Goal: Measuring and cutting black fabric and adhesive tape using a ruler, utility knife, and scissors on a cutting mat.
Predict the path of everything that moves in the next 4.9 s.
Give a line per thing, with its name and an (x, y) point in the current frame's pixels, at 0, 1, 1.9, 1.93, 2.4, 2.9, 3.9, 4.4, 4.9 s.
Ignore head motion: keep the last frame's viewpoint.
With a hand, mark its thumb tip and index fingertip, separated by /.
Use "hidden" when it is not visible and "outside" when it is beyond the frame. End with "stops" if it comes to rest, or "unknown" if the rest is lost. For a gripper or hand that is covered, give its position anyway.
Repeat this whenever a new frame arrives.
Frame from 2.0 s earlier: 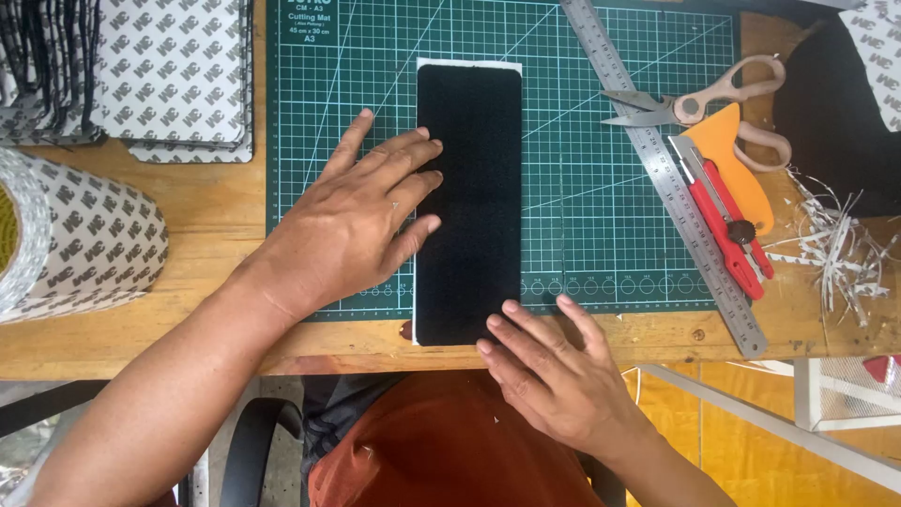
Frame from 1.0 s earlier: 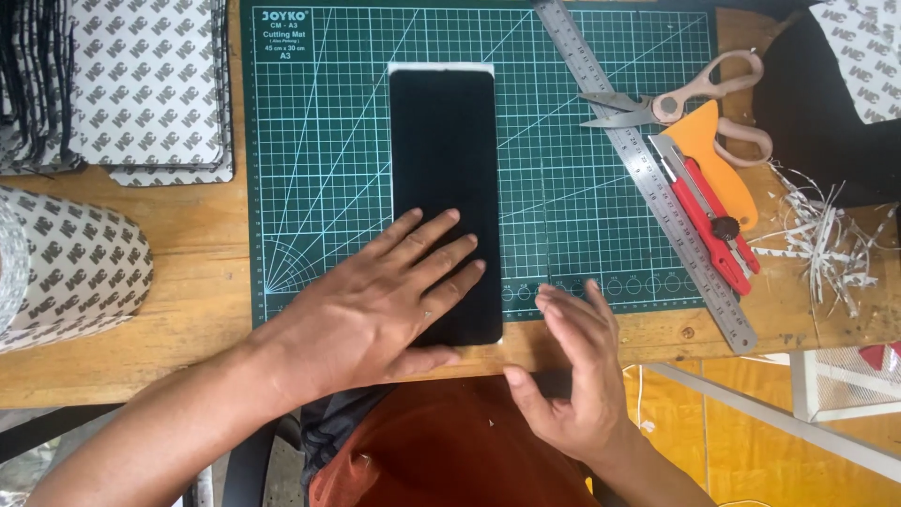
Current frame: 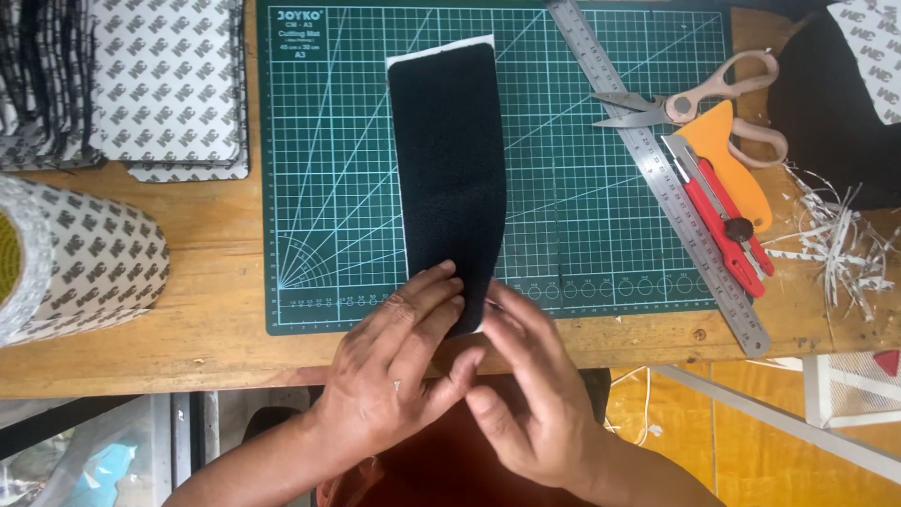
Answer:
black fabric piece with white adhesive backing: (448, 189) (525, 207) (480, 225) (472, 227) (426, 225) (433, 221) (408, 224) stops
steel ruler: (653, 166) (653, 166) (653, 166) (653, 166) (653, 166) (651, 168) (611, 211) (583, 252) (529, 255)
left hand: (485, 354)/(461, 300) (505, 360)/(519, 342) (393, 366)/(407, 333) (377, 361)/(392, 325) (415, 323)/(435, 261) (526, 278)/(541, 216) (510, 255)/(527, 211) (513, 256)/(529, 211) (510, 243)/(524, 195)
right hand: (477, 399)/(486, 314) (572, 276)/(577, 230) (614, 243)/(638, 179) (613, 245)/(641, 177) (571, 303)/(578, 241) (727, 378)/(731, 324) (625, 373)/(661, 323) (604, 422)/(624, 351) (539, 433)/(557, 359)

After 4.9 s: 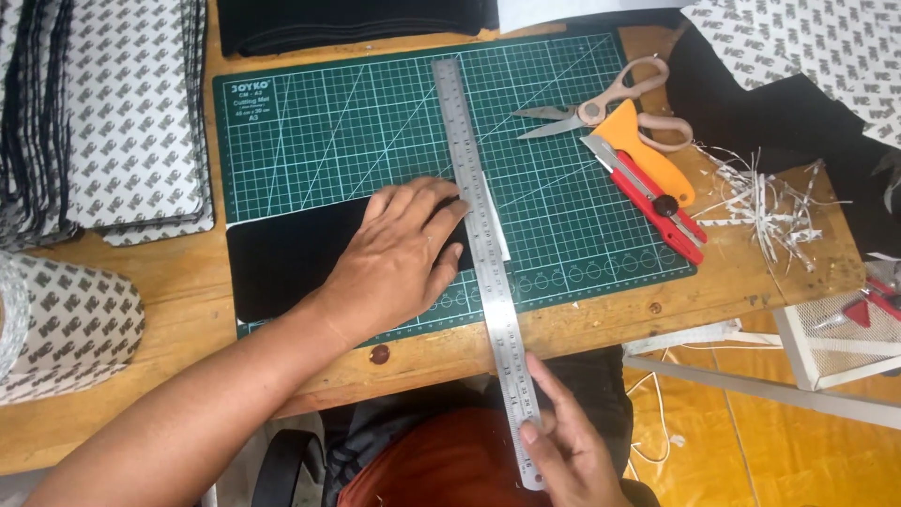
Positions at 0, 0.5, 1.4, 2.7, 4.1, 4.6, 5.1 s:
red utility knife: (646, 196) (646, 196) (646, 196) (626, 204) (521, 232) (506, 227) (502, 225)
left hand: (461, 248)/(465, 204) (481, 253)/(461, 204) (490, 259)/(478, 187) stops
right hand: (524, 429)/(533, 357) (525, 430)/(532, 358) (524, 430)/(534, 360) (629, 242)/(658, 196) (516, 283)/(530, 210) (498, 276)/(514, 203) (490, 272)/(503, 199)

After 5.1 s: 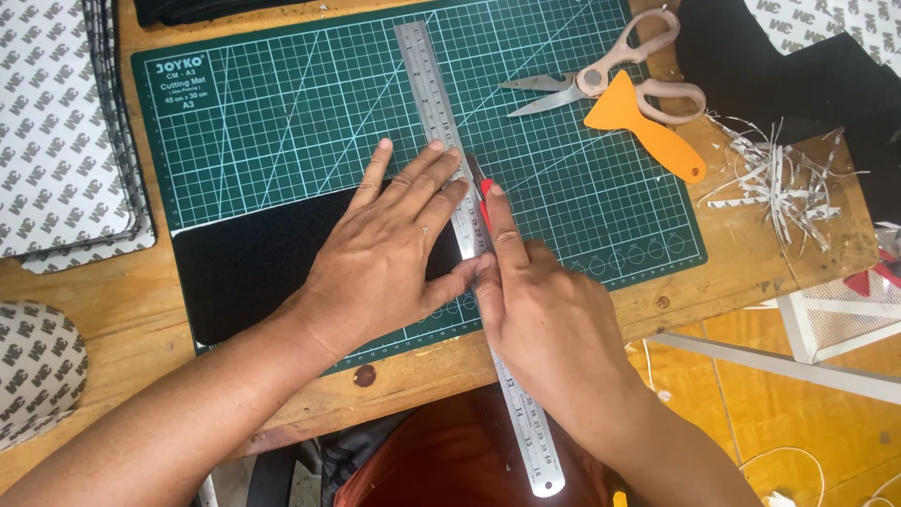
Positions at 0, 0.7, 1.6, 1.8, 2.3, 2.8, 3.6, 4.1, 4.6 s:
red utility knife: (493, 218) (500, 240) (530, 336) (541, 354) (589, 209) (586, 197) stops
white adhesive backing strip: hidden hidden (485, 213) (485, 213) (485, 213) (481, 204) (489, 223) (559, 196) outside
left hand: (484, 262)/(464, 183) (483, 264)/(465, 181) (485, 266)/(461, 179) (485, 265)/(465, 171) (466, 257)/(452, 177) stops
right hand: (482, 273)/(493, 189) (489, 303)/(498, 218) (519, 395)/(525, 314) (541, 422)/(546, 331) (587, 232)/(607, 213) (481, 239)/(499, 232) (483, 198)/(483, 184) (615, 175)/(623, 147) outside

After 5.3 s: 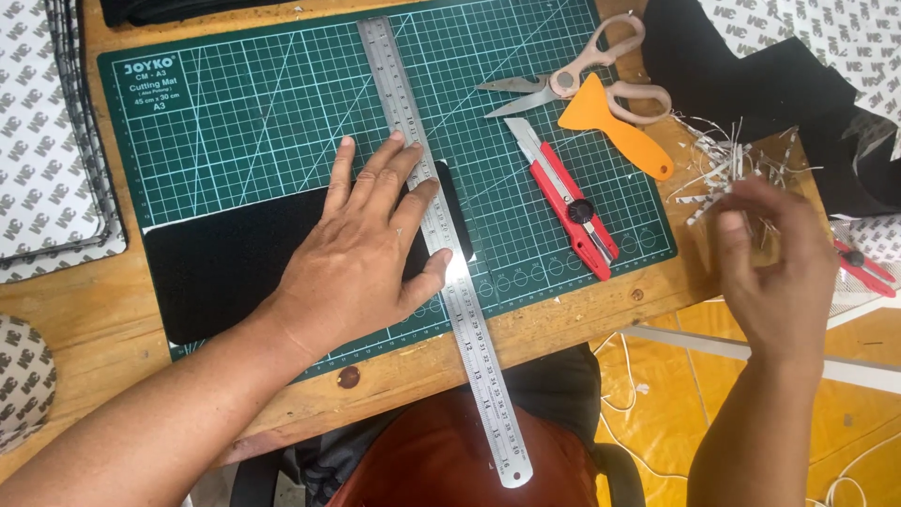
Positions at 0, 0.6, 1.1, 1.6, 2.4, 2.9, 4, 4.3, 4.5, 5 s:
black fabric piece with white adhesive backing: (311, 253) (311, 253) (335, 222) (357, 217) (373, 221) stops
steel ruler: (443, 246) (444, 245) (508, 216) (471, 208) (428, 253) (424, 258) (426, 251) stops
left hand: (449, 255)/(434, 184) (459, 250)/(414, 194) (458, 281)/(428, 267) (386, 195)/(360, 136) (402, 192)/(372, 125) (407, 187)/(387, 122) (411, 201)/(399, 128) (412, 201)/(398, 130) (414, 207)/(399, 128) (416, 208)/(399, 127)
right hand: (727, 216)/(743, 190) (483, 427)/(501, 336) (570, 371)/(590, 309) (535, 387)/(553, 320) (476, 424)/(485, 341) (461, 426)/(471, 342) (465, 422)/(473, 343) stops

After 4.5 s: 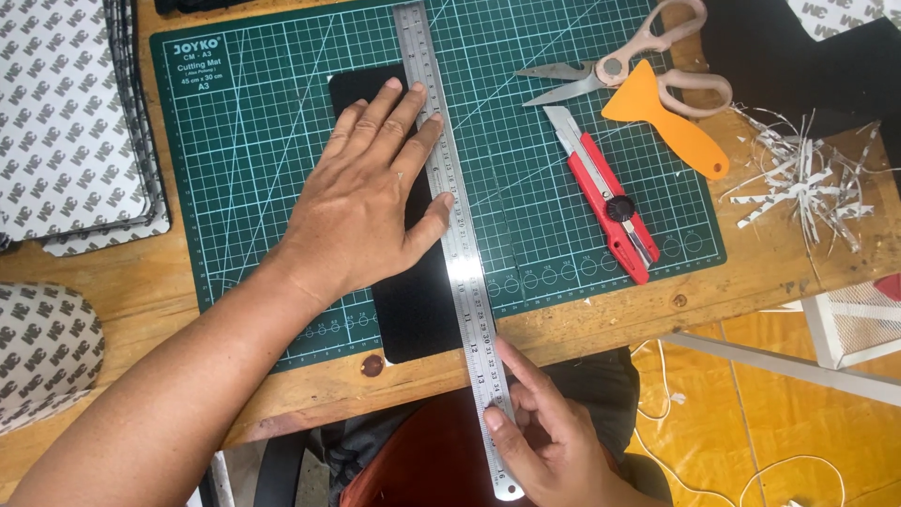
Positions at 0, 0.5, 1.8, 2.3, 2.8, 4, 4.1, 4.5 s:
red utility knife: (604, 192) (604, 192) (604, 192) (609, 196) (504, 157) (460, 114) (459, 114) (462, 130)
left hand: (449, 199)/(437, 117) (451, 200)/(438, 116) (464, 220)/(441, 116) (469, 218)/(443, 113) (470, 220)/(444, 113) (468, 223)/(444, 114) stops
right hand: (492, 418)/(500, 340) (493, 418)/(502, 342) (606, 306)/(640, 263) (607, 240)/(633, 203) (500, 192)/(513, 110) (452, 146)/(464, 73) (454, 149)/(462, 76) (460, 173)/(466, 101)

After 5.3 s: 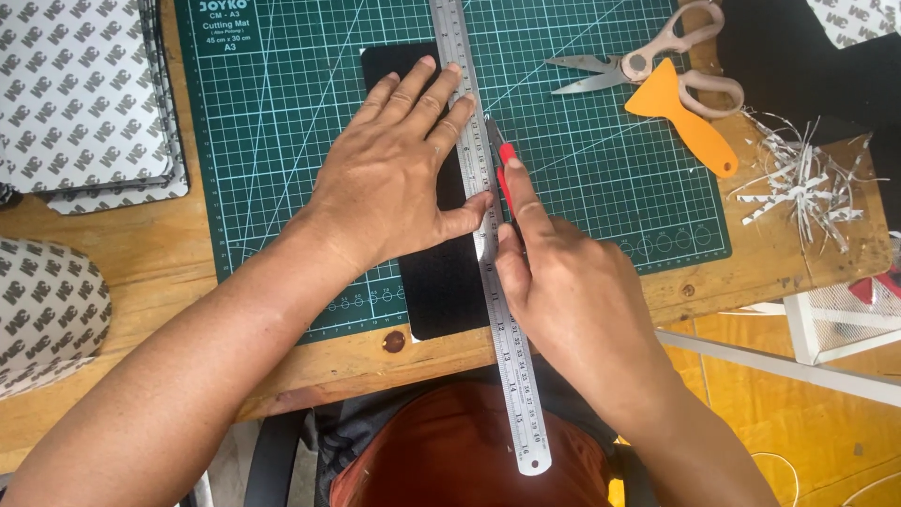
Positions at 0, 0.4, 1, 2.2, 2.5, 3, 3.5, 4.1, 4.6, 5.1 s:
red utility knife: (512, 180) (521, 217) (533, 287) (607, 380) (629, 333) (642, 209) (648, 191) stops
thin curled white tape sliver: hidden hidden hidden (549, 247) (549, 247) (549, 247) (549, 247) (573, 270) (604, 309) hidden
left hand: (495, 202)/(470, 95) (494, 203)/(469, 96) (493, 201)/(466, 95) (489, 200)/(466, 93) (488, 202)/(464, 94) (486, 199)/(466, 93) (477, 200)/(458, 94) (479, 196)/(462, 94) (480, 187)/(467, 87) (469, 195)/(458, 95)
right hand: (506, 237)/(512, 162) (510, 277)/(520, 201) (521, 354)/(532, 277) (609, 434)/(614, 357) (629, 389)/(654, 317) (635, 251)/(657, 240) (540, 259)/(562, 205) (581, 273)/(573, 247) (624, 311)/(622, 280) (667, 298)/(691, 271)

